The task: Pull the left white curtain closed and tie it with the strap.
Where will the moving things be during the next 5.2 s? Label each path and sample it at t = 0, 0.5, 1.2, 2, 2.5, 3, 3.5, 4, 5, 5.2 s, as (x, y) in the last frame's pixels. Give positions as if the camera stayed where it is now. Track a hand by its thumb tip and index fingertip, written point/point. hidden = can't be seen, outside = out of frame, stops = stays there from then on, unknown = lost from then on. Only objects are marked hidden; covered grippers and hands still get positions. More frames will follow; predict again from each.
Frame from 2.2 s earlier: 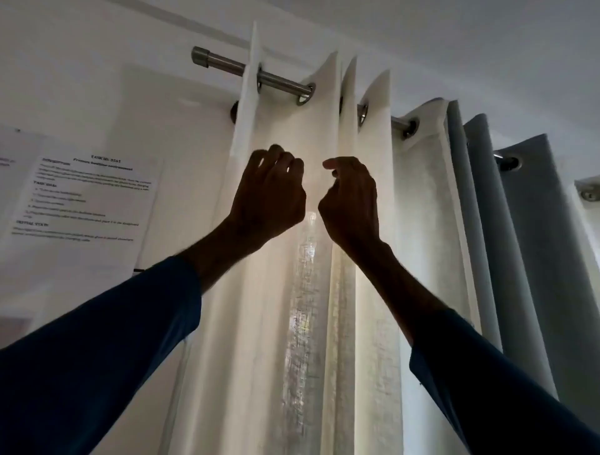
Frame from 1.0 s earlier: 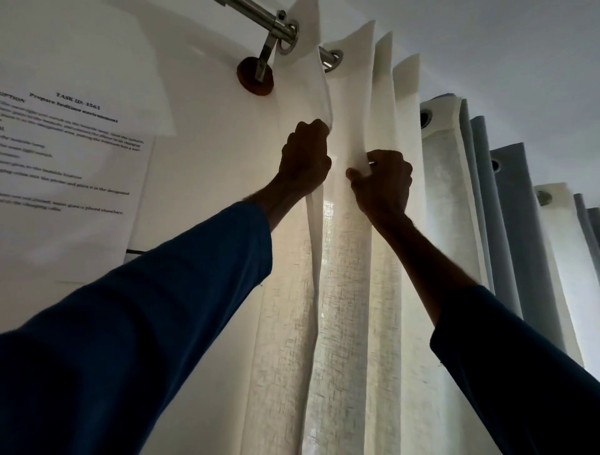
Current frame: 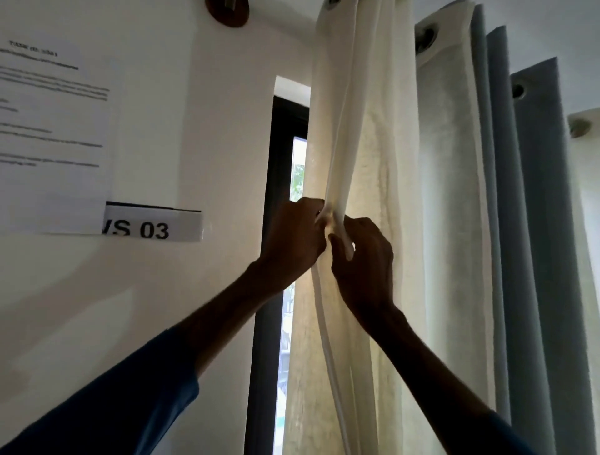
white sheer curtain: (375, 225) (377, 272) (375, 281) (360, 285) (362, 308) (375, 329) (381, 338) (376, 328) (375, 317) (383, 300)
left hand: (330, 226)/(325, 217) (341, 295)/(335, 290) (338, 272)/(318, 290) (289, 247)/(284, 245) (311, 328)/(300, 321) (333, 348)/(330, 356) (341, 334)/(325, 348) (319, 327)/(299, 358) (352, 318)/(332, 351) (363, 319)/(337, 314)
right hand: (335, 240)/(339, 230) (338, 311)/(344, 271) (362, 302)/(358, 286) (302, 244)/(294, 250) (336, 338)/(332, 304) (333, 373)/(338, 337) (332, 403)/(324, 354) (361, 322)/(402, 294) (343, 407)/(323, 349) (351, 397)/(337, 353)

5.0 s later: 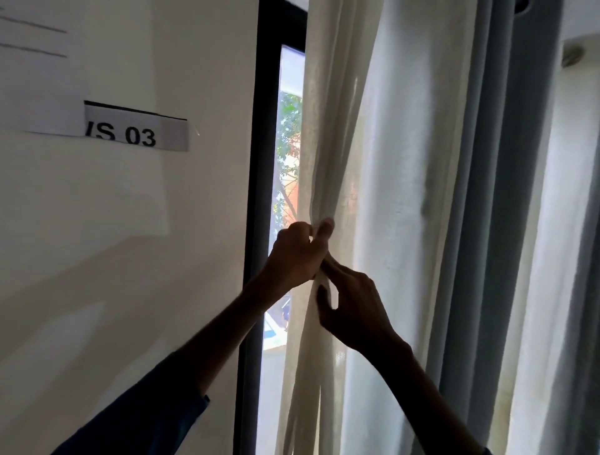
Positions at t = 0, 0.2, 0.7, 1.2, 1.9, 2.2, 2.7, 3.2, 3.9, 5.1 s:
white sheer curtain: (356, 225) (366, 211) (368, 165) (367, 143) (321, 153) (335, 160) (337, 173) (339, 187) (329, 267) (351, 398)
left hand: (337, 218)/(318, 249) (346, 222)/(323, 220) (339, 144)/(335, 126) (324, 135)/(319, 120) (307, 113)/(297, 99) (317, 109)/(301, 104) (343, 115)/(330, 123) (341, 138)/(319, 141) (335, 177)/(317, 153) (349, 436)/(335, 428)
right hand: (325, 289)/(310, 245) (333, 281)/(322, 249) (415, 157)/(429, 129) (446, 99)/(455, 94) (323, 61)/(327, 70) (386, 134)/(387, 119) (341, 144)/(349, 115) (353, 161)/(355, 148) (335, 205)/(335, 208) outside

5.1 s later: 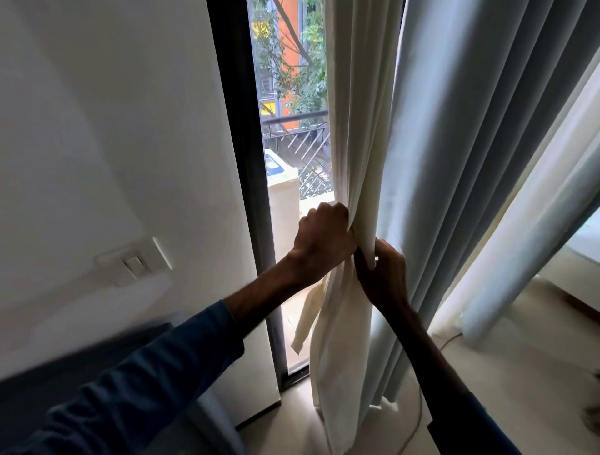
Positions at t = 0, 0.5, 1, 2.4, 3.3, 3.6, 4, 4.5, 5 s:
white sheer curtain: (356, 197) (343, 203) (332, 209) (320, 222) (315, 231) stops
white fabric tie strap: (307, 317) (307, 317) (307, 317) hidden (338, 305) (346, 295) (338, 318) (304, 319) (274, 340)
left hand: (352, 226)/(339, 222) (361, 243)/(349, 240) (326, 254)/(327, 255) (310, 287)/(304, 274) (330, 284)/(326, 272) (325, 276)/(319, 272) (327, 262)/(306, 267) (309, 306)/(307, 285) (299, 311)/(305, 293)
right hand: (359, 247)/(366, 258) (336, 274)/(338, 272) (328, 264)/(352, 290) (313, 295)/(340, 319) (347, 292)/(344, 280) (361, 296)/(367, 278) (309, 323)/(314, 310) (302, 356)/(279, 347) (298, 301)/(305, 288)

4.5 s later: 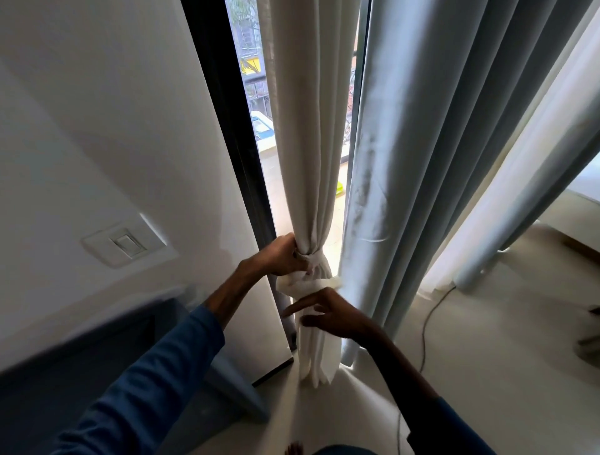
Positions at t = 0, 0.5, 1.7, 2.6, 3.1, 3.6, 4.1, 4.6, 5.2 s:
white sheer curtain: (311, 188) (308, 191) (315, 203) (301, 196) (296, 197) (301, 188) (304, 184) (309, 198) (305, 190)
white fabric tie strap: (307, 284) (278, 307) (320, 273) (318, 265) (323, 275) (310, 258) (311, 258) (315, 272) (312, 268)
left hand: (312, 270)/(308, 250) (302, 275)/(307, 258) (309, 270)/(317, 265) (318, 254)/(303, 250) (312, 239)/(294, 253) (313, 241)/(305, 252) (313, 252)/(310, 253) (306, 259)/(308, 259) (307, 259)/(306, 256)
right hand: (309, 319)/(284, 312) (300, 266)/(306, 252) (310, 273)/(334, 249) (325, 256)/(335, 256) (325, 283)/(327, 287) (309, 272)/(310, 275) (321, 253)/(309, 241) (314, 280)/(317, 262) (322, 275)/(311, 254)

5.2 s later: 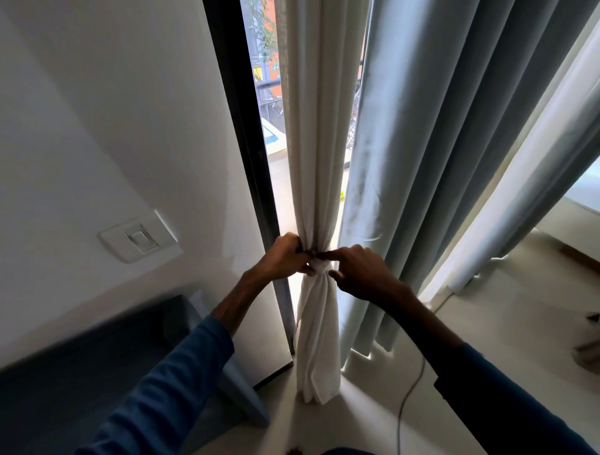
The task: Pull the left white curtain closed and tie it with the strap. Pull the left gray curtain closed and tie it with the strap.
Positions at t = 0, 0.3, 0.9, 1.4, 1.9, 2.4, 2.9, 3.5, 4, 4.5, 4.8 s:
gray curtain: (427, 169) (427, 169) (427, 169) (427, 169) (427, 169) (427, 169) (427, 169) (427, 169) outside outside outside
white fabric tie strap: (321, 265) (326, 273) (318, 264) (314, 266) (306, 242) (306, 242) hidden hidden hidden hidden hidden
left hand: (314, 257)/(313, 254) (315, 263)/(318, 260) (312, 251)/(309, 256) (306, 247)/(306, 247) (301, 261)/(291, 262) (366, 240)/(360, 227) (478, 54)/(466, 22) outside unknown
right hand: (329, 272)/(318, 252) (335, 286)/(324, 274) (311, 271)/(317, 284) (315, 294)/(325, 295) (324, 286)/(323, 281) (371, 235)/(369, 232) (508, 34)/(507, 28) outside unknown

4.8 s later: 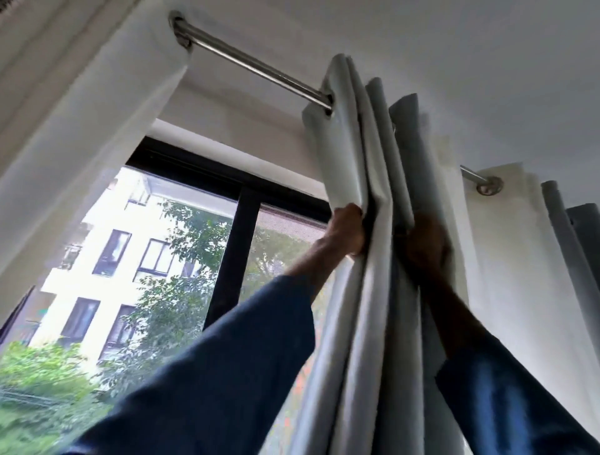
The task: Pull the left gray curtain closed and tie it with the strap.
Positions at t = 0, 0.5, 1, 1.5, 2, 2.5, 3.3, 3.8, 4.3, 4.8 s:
gray curtain: (375, 258) (327, 263) (279, 259) (293, 262) (299, 263) (303, 268) (313, 273) (316, 276) (307, 275) (303, 272)
left hand: (355, 225)/(350, 220) (264, 210)/(257, 204) (204, 194)/(192, 178) (234, 151)/(222, 131) (257, 152)/(244, 154) (232, 164)/(248, 160) (250, 176)/(241, 181) (283, 176)/(251, 178) (242, 175)/(248, 175) (241, 170)/(234, 170)
right hand: (392, 226)/(410, 229) (356, 210)/(384, 173) (345, 165)/(332, 191) (265, 157)/(267, 155) (270, 178)/(264, 177) (278, 188)/(275, 194) (260, 189)/(259, 200) (259, 196)/(249, 207) (370, 192)/(405, 179) (276, 172)/(278, 176)

